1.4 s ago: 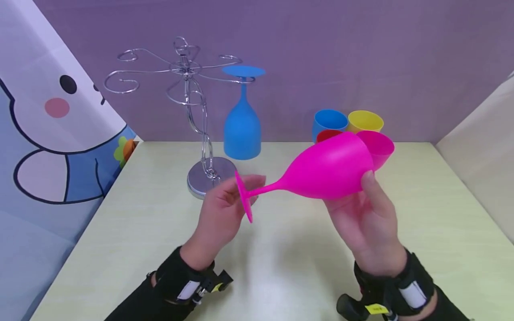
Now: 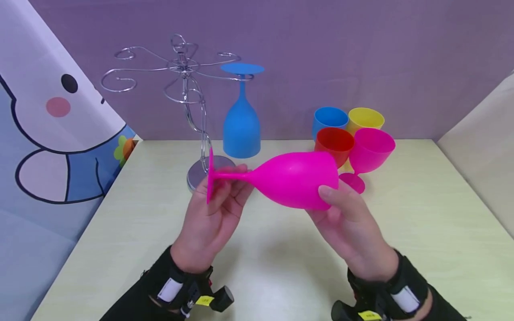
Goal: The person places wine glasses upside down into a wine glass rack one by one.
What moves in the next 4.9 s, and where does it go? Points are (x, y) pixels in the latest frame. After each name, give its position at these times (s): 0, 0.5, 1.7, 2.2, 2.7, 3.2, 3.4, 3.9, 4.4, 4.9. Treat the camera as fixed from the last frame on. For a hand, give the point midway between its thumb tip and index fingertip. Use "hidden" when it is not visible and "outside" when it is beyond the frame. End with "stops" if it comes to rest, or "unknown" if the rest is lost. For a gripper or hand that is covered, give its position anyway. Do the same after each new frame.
pink plastic wine glass: (283, 179) (279, 182) (276, 183) (263, 179) (256, 185) (256, 197) (259, 201) (258, 205) stops
left hand: (231, 168) (229, 170) (228, 169) (219, 165) (232, 170) (236, 187) (239, 189) (243, 191) stops
right hand: (308, 173) (304, 175) (302, 175) (305, 174) (297, 179) (279, 197) (275, 202) (269, 210) stops

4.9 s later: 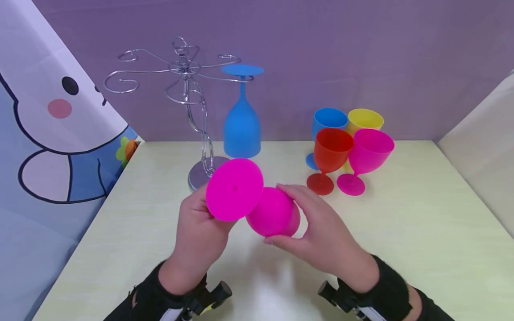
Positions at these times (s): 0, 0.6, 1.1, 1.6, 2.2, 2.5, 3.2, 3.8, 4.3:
pink plastic wine glass: (256, 204) (258, 205) (269, 201) (284, 190) (282, 187) (281, 187) (278, 181) (246, 161) (221, 146)
left hand: (243, 187) (243, 185) (248, 187) (264, 193) (267, 193) (266, 193) (262, 188) (232, 167) (209, 152)
right hand: (266, 212) (264, 215) (271, 210) (283, 201) (282, 197) (282, 196) (281, 191) (255, 170) (231, 154)

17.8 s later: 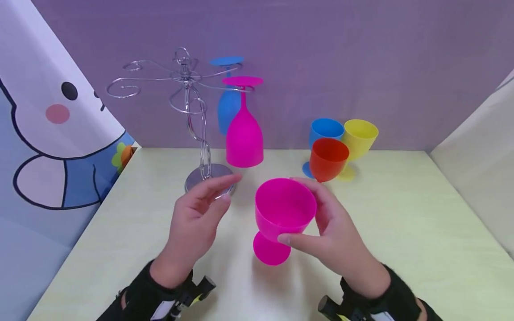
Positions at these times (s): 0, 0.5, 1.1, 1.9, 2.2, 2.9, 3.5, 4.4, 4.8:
pink plastic wine glass: (283, 217) (291, 205) (299, 186) (293, 181) (280, 189) (273, 192) (271, 194) (248, 216) (251, 224)
left hand: (231, 185) (234, 184) (237, 184) (239, 188) (235, 185) (227, 183) (223, 180) (231, 184) (239, 201)
right hand: (280, 202) (297, 189) (318, 175) (312, 175) (300, 181) (294, 184) (291, 188) (281, 199) (257, 225)

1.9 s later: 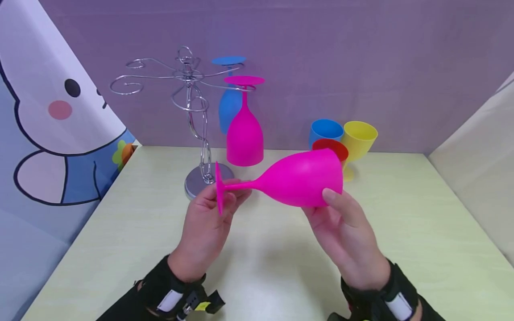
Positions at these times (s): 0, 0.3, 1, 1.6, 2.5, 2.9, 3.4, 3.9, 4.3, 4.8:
pink plastic wine glass: (292, 180) (279, 188) (273, 190) (270, 193) (247, 214) (250, 222) (250, 223) (260, 216) (281, 196) (277, 192)
left hand: (239, 186) (235, 183) (227, 181) (224, 178) (231, 182) (239, 198) (242, 203) (243, 199) (261, 204) (262, 202)
right hand: (311, 174) (299, 180) (293, 183) (290, 187) (281, 197) (256, 223) (253, 231) (259, 222) (278, 205) (278, 199)

